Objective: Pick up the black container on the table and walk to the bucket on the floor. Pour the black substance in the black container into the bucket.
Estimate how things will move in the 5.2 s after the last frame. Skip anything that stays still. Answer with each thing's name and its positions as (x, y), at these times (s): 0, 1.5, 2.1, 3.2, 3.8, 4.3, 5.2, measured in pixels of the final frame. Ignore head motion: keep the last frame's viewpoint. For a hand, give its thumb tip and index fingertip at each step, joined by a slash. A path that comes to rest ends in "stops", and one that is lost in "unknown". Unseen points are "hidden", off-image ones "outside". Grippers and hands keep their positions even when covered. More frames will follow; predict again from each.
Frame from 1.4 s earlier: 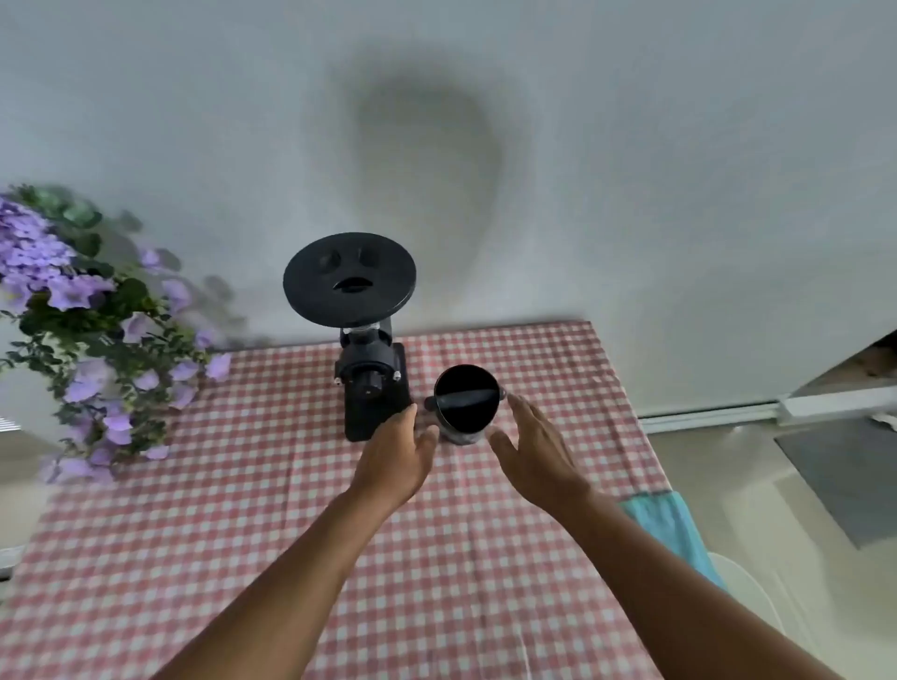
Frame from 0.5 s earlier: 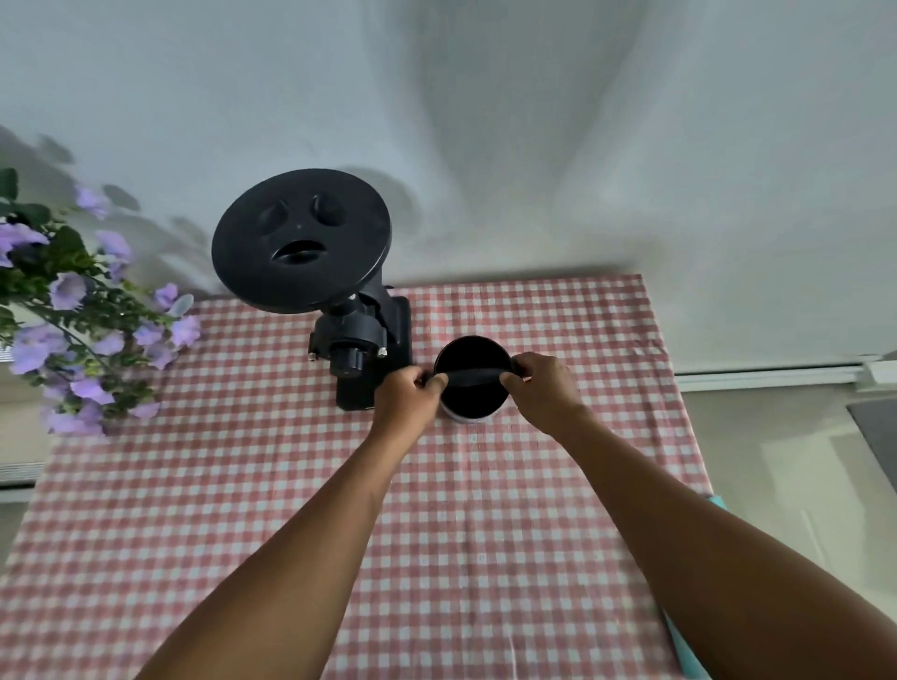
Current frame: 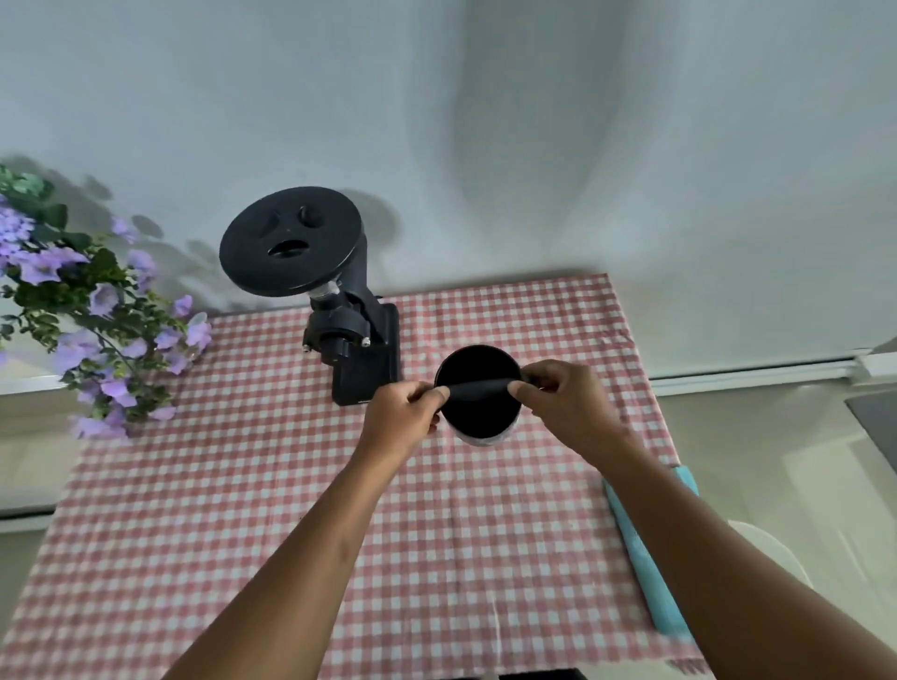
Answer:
black container with crossbar: (479, 394) outside outside (776, 581) (793, 561) (817, 579) (846, 586)
left hand: (443, 389)/(447, 404) outside outside (780, 584)/(752, 576) (808, 585)/(772, 550) (818, 610)/(797, 547) (827, 611)/(824, 553)
right hand: (516, 382)/(517, 382) outside outside (813, 648)/(813, 655) outside outside outside

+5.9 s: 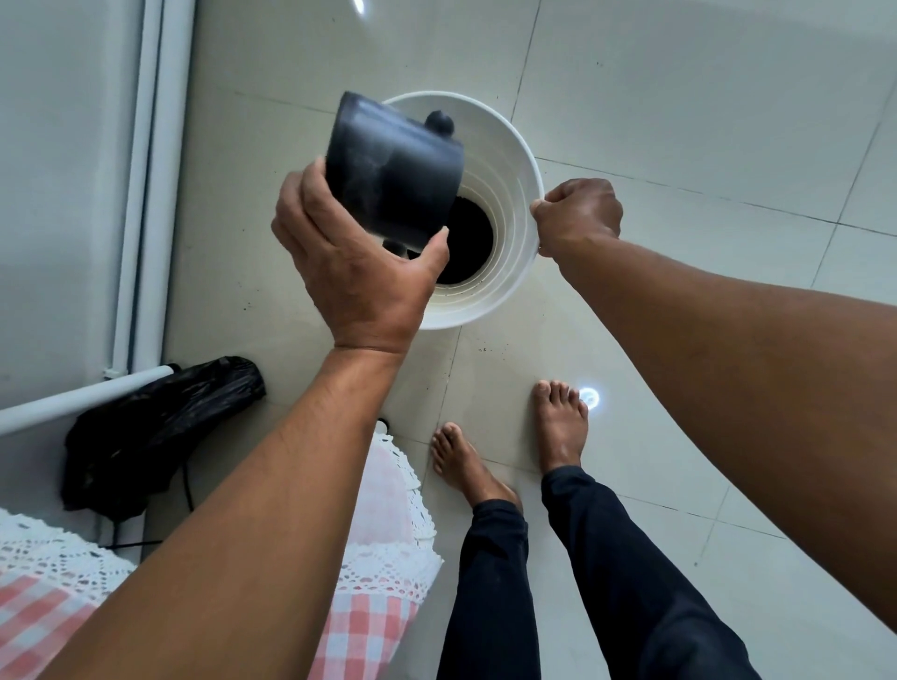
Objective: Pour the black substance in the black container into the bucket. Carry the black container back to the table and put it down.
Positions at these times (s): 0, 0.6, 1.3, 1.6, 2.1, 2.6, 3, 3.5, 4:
black container with crossbar: (395, 171) (405, 177) (298, 152) outside hidden hidden hidden hidden hidden
left hand: (443, 229)/(325, 177) (444, 236)/(335, 172) (270, 164)/(293, 209) unknown
right hand: (550, 406)/(548, 399) (576, 373)/(576, 363) (494, 135)/(493, 135) outside unknown

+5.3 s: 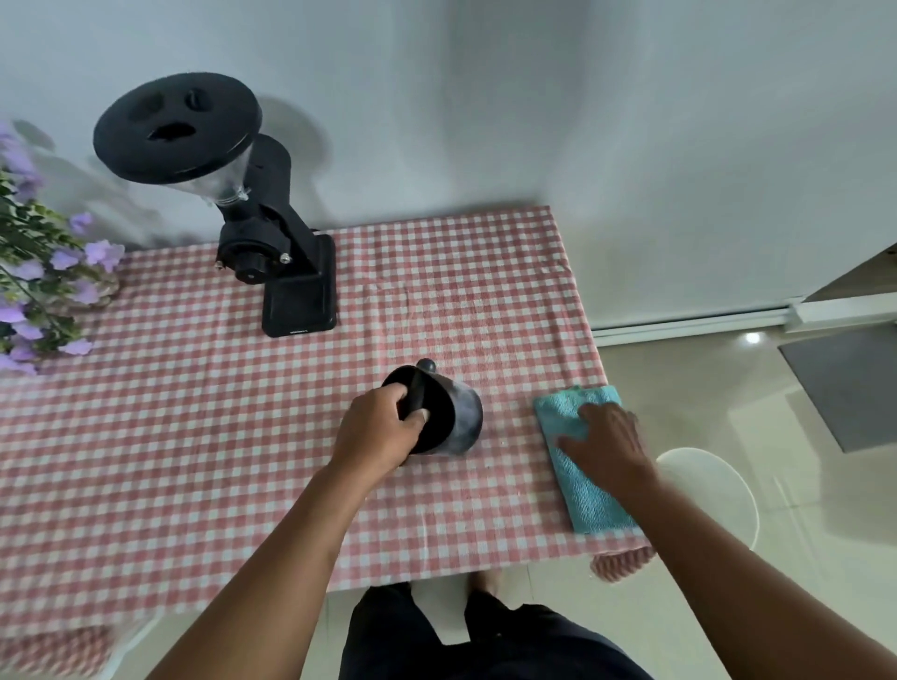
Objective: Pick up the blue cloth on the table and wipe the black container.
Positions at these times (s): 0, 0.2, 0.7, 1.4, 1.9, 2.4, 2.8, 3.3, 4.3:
black container with crossbar: (435, 412) (431, 413) (434, 412) (452, 400) (423, 391) (419, 391) (434, 384) (445, 391) (440, 348)
blue cloth: (589, 460) (581, 447) (579, 443) (502, 397) (474, 393) (462, 382) (480, 387) (502, 387) (496, 357)
left hand: (421, 408)/(412, 412) (414, 410)/(410, 414) (411, 408)/(413, 406) (433, 399)/(440, 377) (418, 391)/(426, 373) (414, 388)/(422, 369) (416, 384)/(421, 358) (424, 397)/(427, 365) (423, 341)/(431, 345)
right hand: (556, 438)/(579, 442) (565, 469)/(585, 445) (581, 412)/(585, 422) (487, 344)/(473, 332) (478, 387)/(470, 357) (459, 399)/(455, 361) (467, 347)/(455, 327) (483, 331)/(463, 317) (484, 381)/(487, 346)

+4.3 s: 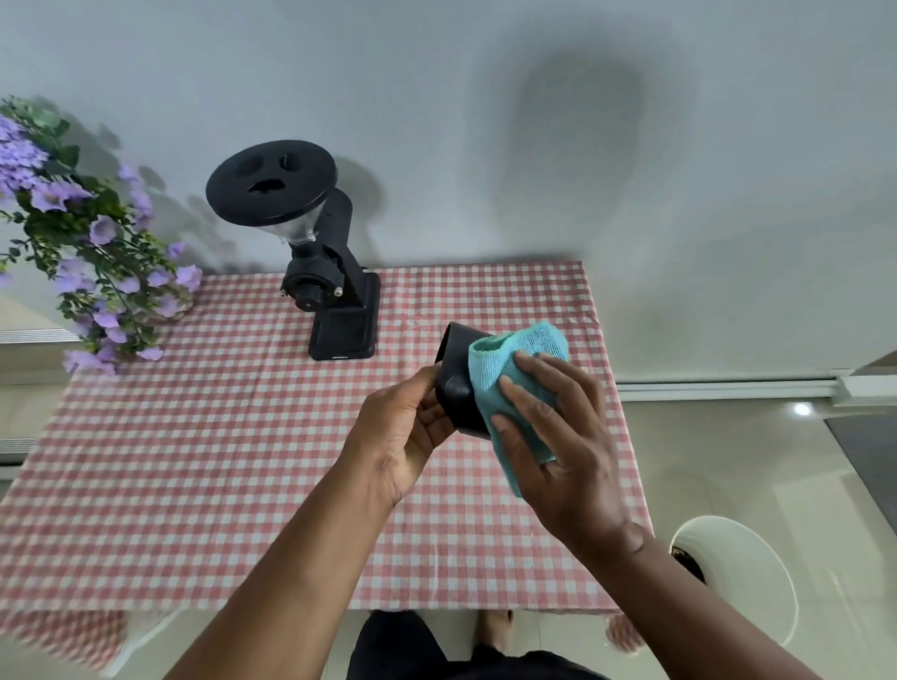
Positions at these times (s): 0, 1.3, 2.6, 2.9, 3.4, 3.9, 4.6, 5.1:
black container with crossbar: (467, 381) (467, 397) (473, 420) (442, 419) (478, 437) (476, 442) (471, 408) (466, 406)
blue cloth: (516, 393) (517, 418) (533, 439) (501, 386) (534, 424) (535, 461) (514, 450) (545, 376)
left hand: (452, 373)/(459, 378) (434, 396)/(444, 365) (441, 424)/(444, 375) (441, 412)/(457, 389) (465, 431)/(476, 407) (456, 447)/(474, 416) (436, 399)/(440, 376) (447, 392)/(469, 382)
right hand: (504, 414)/(509, 383) (514, 377)/(506, 351) (516, 369)/(495, 374) (475, 438)/(461, 398) (510, 408)/(492, 382) (523, 399)/(500, 373) (515, 401)/(517, 355) (514, 392)/(493, 342)

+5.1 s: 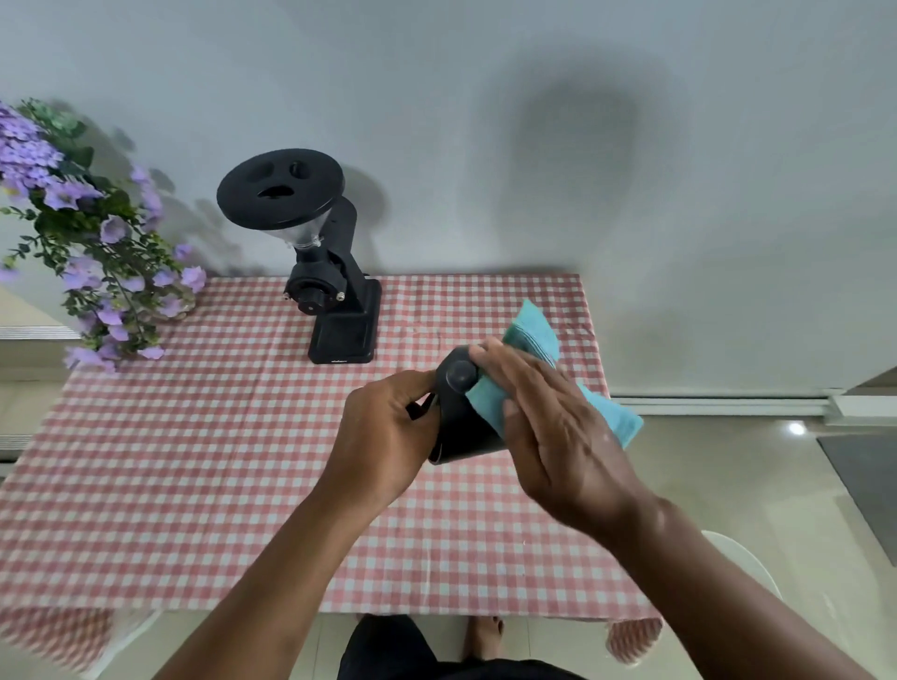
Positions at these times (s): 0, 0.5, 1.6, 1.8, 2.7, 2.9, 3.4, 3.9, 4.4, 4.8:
black container with crossbar: (462, 409) (493, 414) (471, 419) (459, 427) (436, 413) (466, 429) (462, 428) (448, 401) (446, 391) (433, 396)
blue cloth: (540, 381) (550, 441) (519, 434) (496, 391) (490, 401) (528, 444) (507, 466) (502, 454) (493, 365) (492, 403)
left hand: (444, 395)/(466, 386) (459, 415)/(472, 384) (433, 397)/(430, 378) (435, 401)/(432, 394) (428, 393)/(431, 375) (442, 402)/(448, 376) (447, 393)/(446, 361) (420, 403)/(442, 407) (423, 382)/(438, 384) (416, 383)/(432, 379)
right hand: (510, 396)/(491, 347) (515, 350)/(495, 350) (519, 384)/(508, 356) (502, 409)/(497, 370) (473, 448)/(463, 398) (509, 376)/(485, 359) (484, 408)/(484, 372) (503, 392)/(499, 371) (489, 351)/(480, 338) (484, 391)/(493, 320)

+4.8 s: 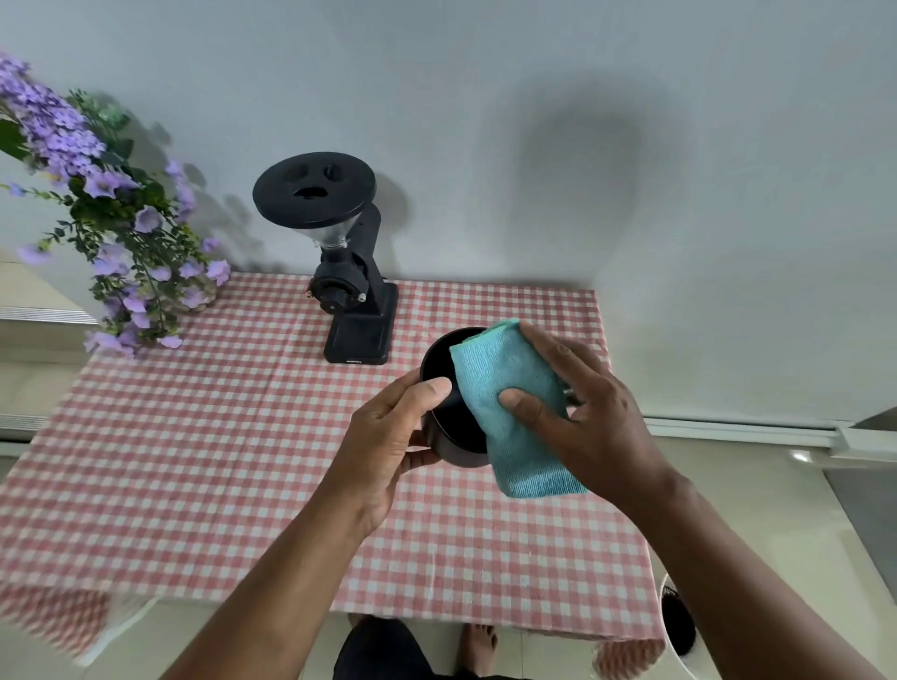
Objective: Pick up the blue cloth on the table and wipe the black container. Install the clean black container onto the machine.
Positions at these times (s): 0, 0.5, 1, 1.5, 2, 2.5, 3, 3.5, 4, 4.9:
black container with crossbar: (457, 400) (452, 419) (459, 437) (452, 427) (447, 411) (477, 363) (455, 392) (472, 446) (472, 449) (350, 397)
blue cloth: (516, 409) (494, 453) (527, 439) (521, 429) (520, 427) (476, 460) (550, 487) (584, 537) (588, 530) (588, 530)
left hand: (441, 386)/(456, 383) (438, 395)/(453, 379) (450, 403)/(454, 379) (444, 397)/(444, 378) (439, 384)/(434, 371) (448, 367)/(455, 377) (420, 375)/(422, 384) (443, 431)/(441, 432) (435, 433)/(440, 436) (316, 392)/(319, 389)
right hand: (510, 397)/(520, 329) (483, 410)/(472, 369) (494, 388)/(498, 370) (482, 383)/(499, 367) (497, 374)/(514, 362) (477, 408)/(473, 389) (564, 437)/(562, 429) (593, 556)/(596, 524) (521, 442)/(520, 428) (379, 390)/(383, 391)

